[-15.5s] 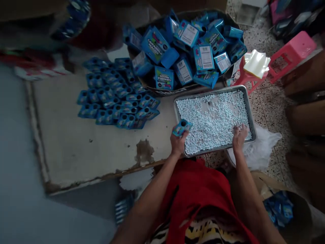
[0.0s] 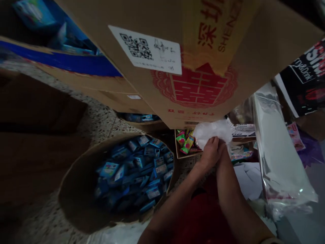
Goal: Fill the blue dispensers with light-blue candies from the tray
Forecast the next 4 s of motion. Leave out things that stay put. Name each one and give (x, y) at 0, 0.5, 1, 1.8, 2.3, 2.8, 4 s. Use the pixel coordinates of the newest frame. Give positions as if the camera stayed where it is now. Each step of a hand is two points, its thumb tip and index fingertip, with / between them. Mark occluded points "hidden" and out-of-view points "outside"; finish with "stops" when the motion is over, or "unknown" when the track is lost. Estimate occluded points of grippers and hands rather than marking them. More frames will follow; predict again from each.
left hand: (223, 145)/(221, 142) (171, 190)/(170, 183) outside outside unknown

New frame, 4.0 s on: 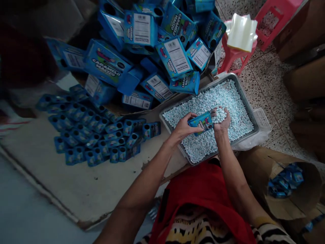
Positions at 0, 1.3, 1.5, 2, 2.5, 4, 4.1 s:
blue candy dispenser: (201, 123) (198, 121) (199, 121) (197, 122) (195, 121) (196, 127) (190, 124)
handful of light-blue candies: (219, 115) (215, 116) (213, 116) (208, 117) hidden (219, 117) (227, 119)
left hand: (203, 130)/(198, 119) (199, 126)/(198, 117) (199, 125)/(197, 118) (195, 125)/(195, 119) (194, 121)/(195, 117) (195, 130)/(195, 123) (194, 127)/(191, 121)
right hand: (224, 107)/(222, 108) (227, 102)/(216, 107) (227, 102)/(214, 106) (223, 103)/(210, 111) (204, 119)/(200, 130) (224, 105)/(223, 111) (228, 109)/(228, 111)

